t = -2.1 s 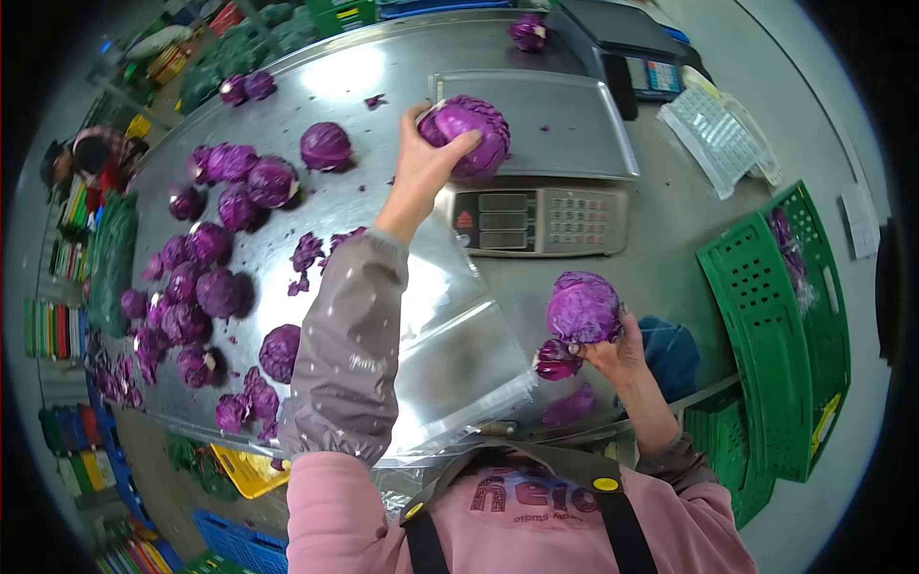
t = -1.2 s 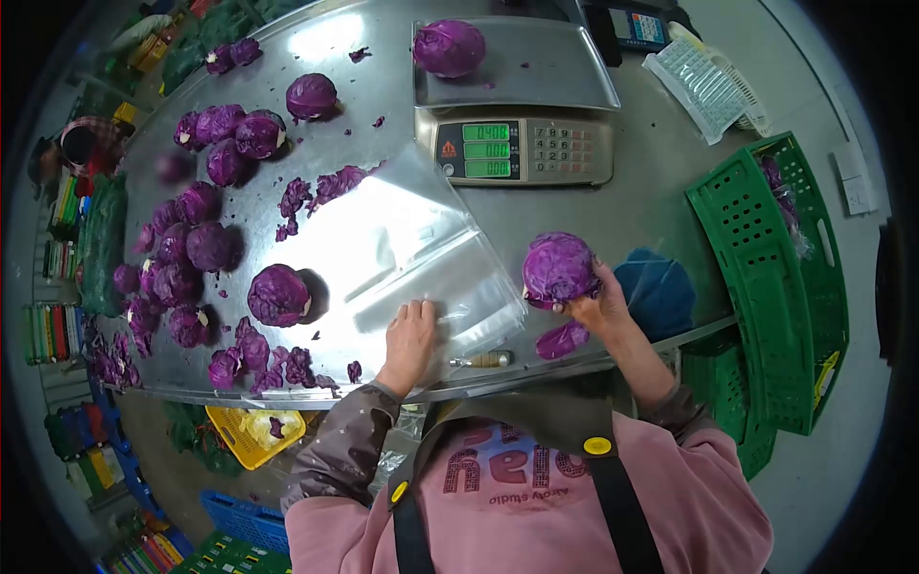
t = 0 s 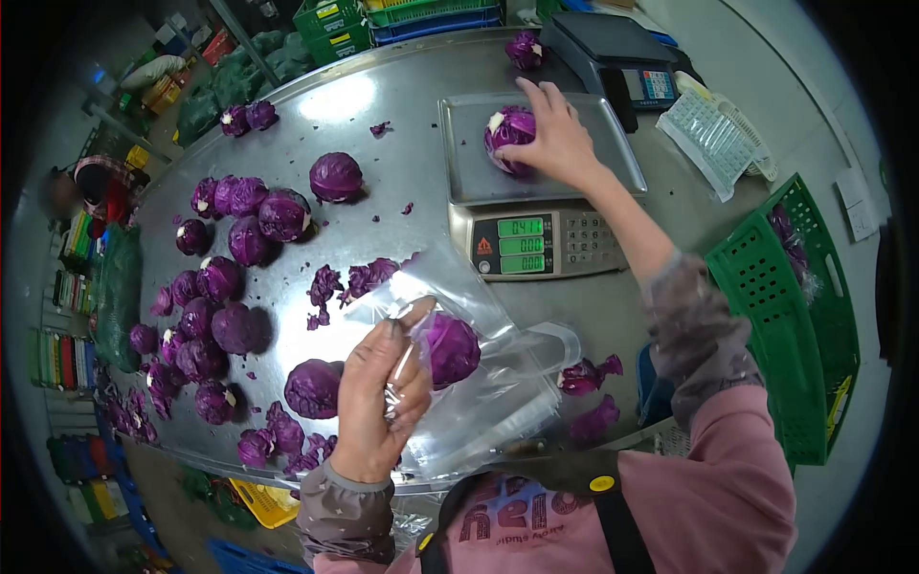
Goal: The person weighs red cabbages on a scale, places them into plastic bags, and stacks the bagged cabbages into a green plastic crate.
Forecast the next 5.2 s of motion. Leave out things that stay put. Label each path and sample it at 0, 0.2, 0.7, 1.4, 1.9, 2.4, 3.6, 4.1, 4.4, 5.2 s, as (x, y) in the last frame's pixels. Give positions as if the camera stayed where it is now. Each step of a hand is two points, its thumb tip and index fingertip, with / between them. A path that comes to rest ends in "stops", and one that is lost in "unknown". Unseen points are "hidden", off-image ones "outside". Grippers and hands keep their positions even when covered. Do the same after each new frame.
red cabbage: (513, 139) (510, 138) (619, 322) (573, 397) (578, 327) (551, 344) (540, 353) (540, 353) (540, 353) (570, 371)
red cabbage: (447, 349) (463, 320) (527, 338) (577, 351) (610, 305) (592, 319) (578, 327) (578, 327) (578, 327) (634, 374)
clear plastic bag: (459, 352) (468, 332) (546, 328) (555, 357) (577, 327) (562, 353) (563, 374) (562, 365) (568, 361) (586, 359)
thin clear plastic strip: hidden hidden hidden hidden hidden hidden (570, 449) (685, 444) (760, 403) hidden
left hand: (386, 322)/(427, 307) (413, 298)/(447, 290) (564, 251)/(584, 260) (510, 415)/(506, 397) (561, 403)/(550, 416) (562, 434)/(550, 439) (509, 430)/(535, 431) (499, 422)/(522, 424) (480, 417)/(469, 392) (470, 368)/(471, 362)
right hand: (506, 143)/(526, 88) (494, 152)/(511, 100) (684, 280)/(622, 263) (613, 360)/(569, 366) (618, 325)/(609, 299) (574, 368)/(599, 344) (620, 465)/(624, 443) (704, 492)/(726, 450) (837, 426)/(838, 410) (697, 321)/(688, 315)

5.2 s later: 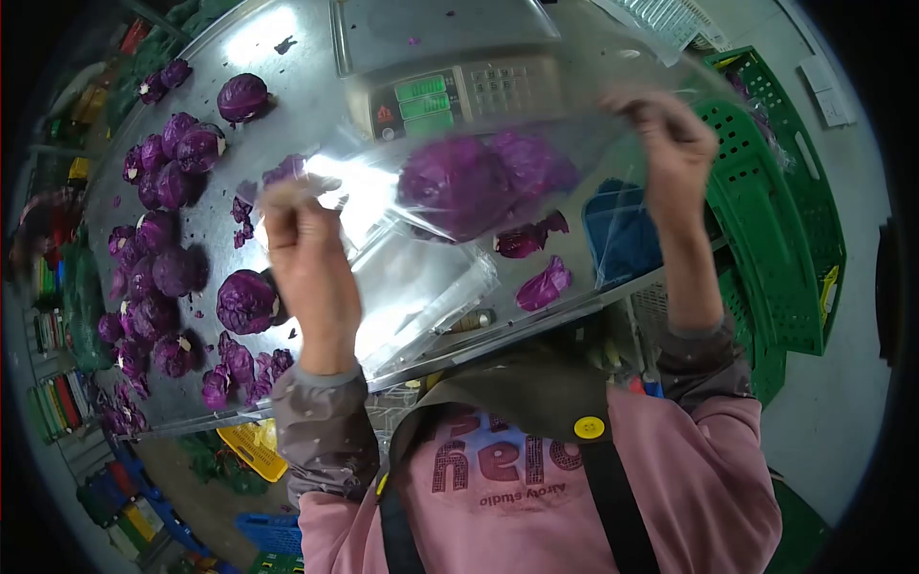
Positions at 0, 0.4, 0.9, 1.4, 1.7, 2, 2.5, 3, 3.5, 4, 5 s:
red cabbage: (454, 188) (478, 193) (474, 172) (488, 248) (484, 247) (484, 248) (506, 240) (505, 232) (504, 231) (459, 239) (779, 210)
red cabbage: (531, 172) (547, 191) (546, 183) (545, 212) (537, 200) (538, 201) (550, 200) (549, 194) (545, 191) (558, 164) (769, 252)
clear plastic bag: (481, 179) (495, 179) (500, 160) (511, 234) (508, 229) (503, 227) (519, 222) (522, 218) (519, 216) (495, 199) (771, 227)
green plastic crate: (768, 194) (768, 194) (768, 194) (768, 194) (768, 194) (768, 194) (768, 194) (777, 187) (666, 161) stops
left hand: (323, 197)/(323, 190) (369, 196)/(375, 196) (367, 116)/(377, 115) (422, 254)/(430, 260) (435, 259)/(443, 265) (432, 249)/(420, 234) (511, 273)/(500, 202) (508, 263)/(496, 192) (504, 260)/(492, 192) (458, 198)/(454, 167) (518, 185)/(512, 184)
right hand: (611, 111)/(597, 105) (590, 152)/(579, 159) (617, 100)/(602, 113) (591, 232)/(581, 241) (580, 191)/(581, 199) (568, 194)/(568, 198) (565, 190)/(572, 177) (771, 189)/(785, 195) (652, 192)/(682, 142) (518, 260)/(465, 180) (780, 218)/(795, 214)

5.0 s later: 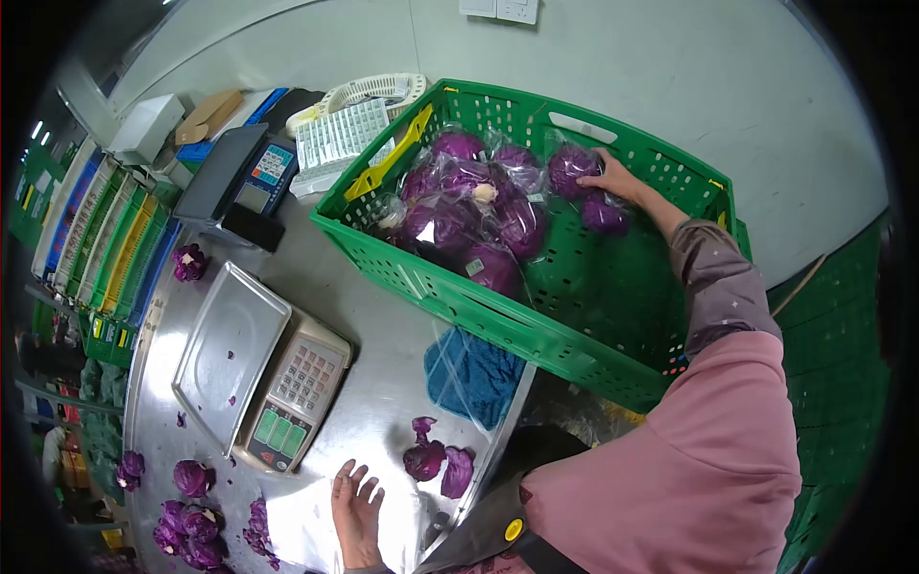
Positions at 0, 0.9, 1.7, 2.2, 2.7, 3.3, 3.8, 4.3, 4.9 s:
red cabbage: outside outside outside (211, 422) (209, 409) (215, 395) stops
red cabbage: outside outside outside outside outside (372, 459) (365, 563) outside outside
clear plastic bag: hidden (340, 528) (344, 527) (344, 527) (344, 527) (344, 526) (320, 542) outside outside
stack of clear plastic bags: (337, 524) (331, 549) (337, 530) stops
left hand: (345, 478)/(351, 464) outside outside outside outside (384, 559)/(374, 554) (338, 568)/(338, 557) outside outside
right hand: (580, 180)/(591, 147) (421, 167)/(400, 143) outside (189, 472)/(191, 438) (240, 492)/(199, 456) (361, 454)/(350, 458) outside/(339, 546) outside (211, 406)/(177, 367)

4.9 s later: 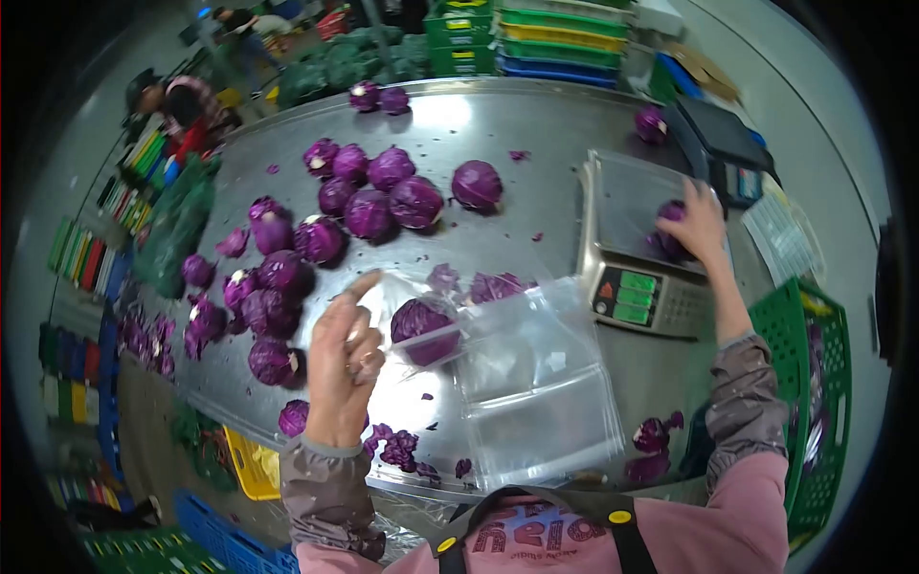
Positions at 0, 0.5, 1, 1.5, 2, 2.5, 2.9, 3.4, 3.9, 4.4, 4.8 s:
red cabbage: (678, 231) (633, 281) (444, 392) (409, 402) (400, 384) (385, 411) (382, 413) (382, 413) (382, 413) (370, 412) (366, 448)
red cabbage: (425, 330) (412, 344) (402, 355) (411, 352) (405, 336) (389, 346) (389, 346) (389, 346) (389, 346) (390, 347) (471, 456)
clear plastic bag: (438, 323) (440, 335) (427, 375) (410, 385) (408, 372) (399, 388) (388, 409) (396, 418) (395, 415) (379, 395) (370, 430)
left hand: (351, 296)/(373, 279) (426, 325)/(446, 317) (473, 384)/(474, 363) (394, 452)/(387, 450) (411, 434)/(407, 432) (412, 465)/(406, 460) (403, 477)/(415, 481) (385, 477)/(395, 485) (399, 474)/(361, 454) (373, 457)/(373, 450) (258, 418)/(275, 424)
right hand: (661, 226)/(684, 182) (670, 277)/(645, 254) (458, 406)/(461, 361) (419, 375)/(409, 380) (399, 403)/(421, 355) (405, 439)/(394, 389) (415, 500)/(413, 485) outside (570, 437)/(556, 413) (424, 377)/(421, 368) (400, 322)/(401, 334)

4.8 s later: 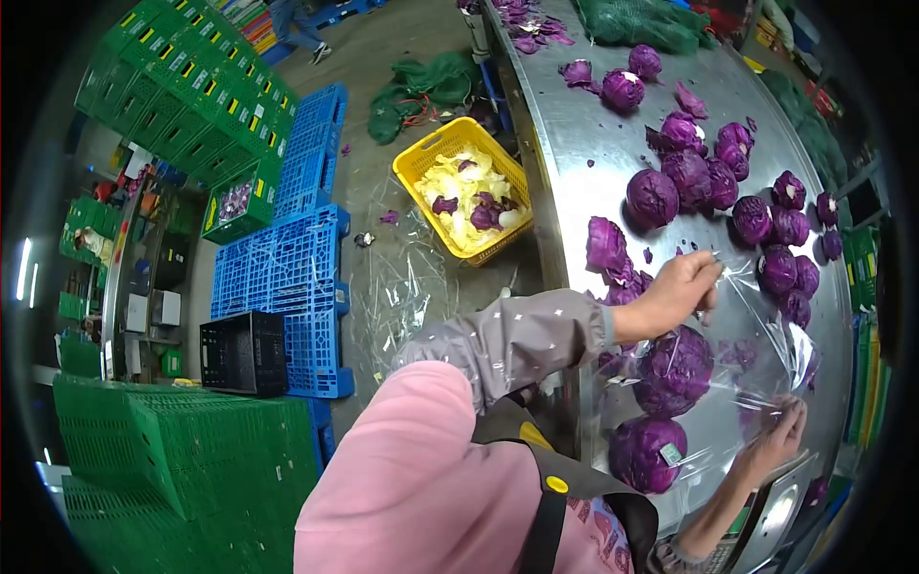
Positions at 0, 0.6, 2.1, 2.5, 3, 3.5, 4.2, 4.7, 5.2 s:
red cabbage: (671, 370) (653, 362) (640, 360) (687, 427) hidden outside outside hidden hidden
red cabbage: (649, 453) (697, 362) (703, 349) (709, 465) outside outside outside hidden hidden
clear plastic bag: (704, 380) (672, 368) (675, 351) (712, 446) hidden outside outside hidden hidden
left hand: (724, 271)/(710, 285) (643, 343)/(628, 341) (665, 356)/(670, 312) (722, 386)/(712, 407) unknown
right hand: (800, 401)/(786, 397) (703, 412)/(710, 402) (721, 327)/(718, 319) (746, 495)/(753, 469) unknown

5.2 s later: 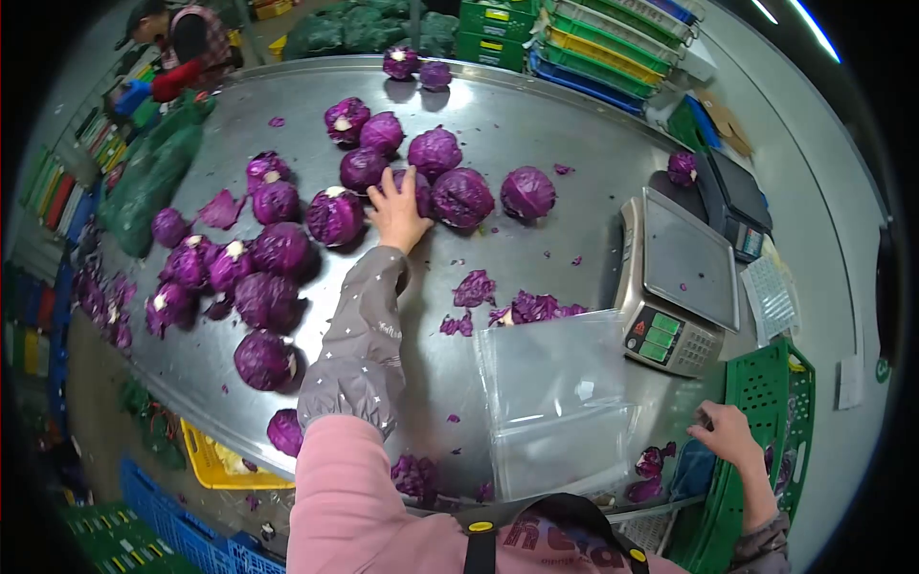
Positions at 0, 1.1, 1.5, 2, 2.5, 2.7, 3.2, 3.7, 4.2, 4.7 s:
red cabbage: (408, 194) (713, 289) (710, 281) (708, 282) (708, 282) (708, 282) (708, 282) (708, 282) (707, 275) (599, 441)
red cabbage: (461, 198) (455, 195) (459, 223) (624, 444) (649, 471) (631, 493) (586, 461) (546, 417) (461, 384) (448, 401)
clear plastic bag: (557, 402) (557, 402) (557, 402) (557, 402) (558, 416) (572, 419) (581, 436) (519, 412) (445, 381) (480, 399)
left hand: (423, 222)/(411, 170) (481, 191)/(444, 162) (462, 214)/(443, 201) (582, 431)/(581, 407) (555, 455)/(559, 442) (576, 453)/(578, 445) (588, 463)/(594, 446) (504, 395)/(505, 374) (433, 344)/(451, 331) (519, 397)/(523, 379)
right hand: (692, 432)/(704, 421) (724, 276)/(736, 277) (714, 300)/(723, 284) (674, 430)/(638, 419) (685, 467)/(662, 457) (681, 478)/(645, 468) (623, 450)/(602, 433) (591, 423)/(609, 386) (698, 281)/(721, 250) (666, 446)/(608, 380)

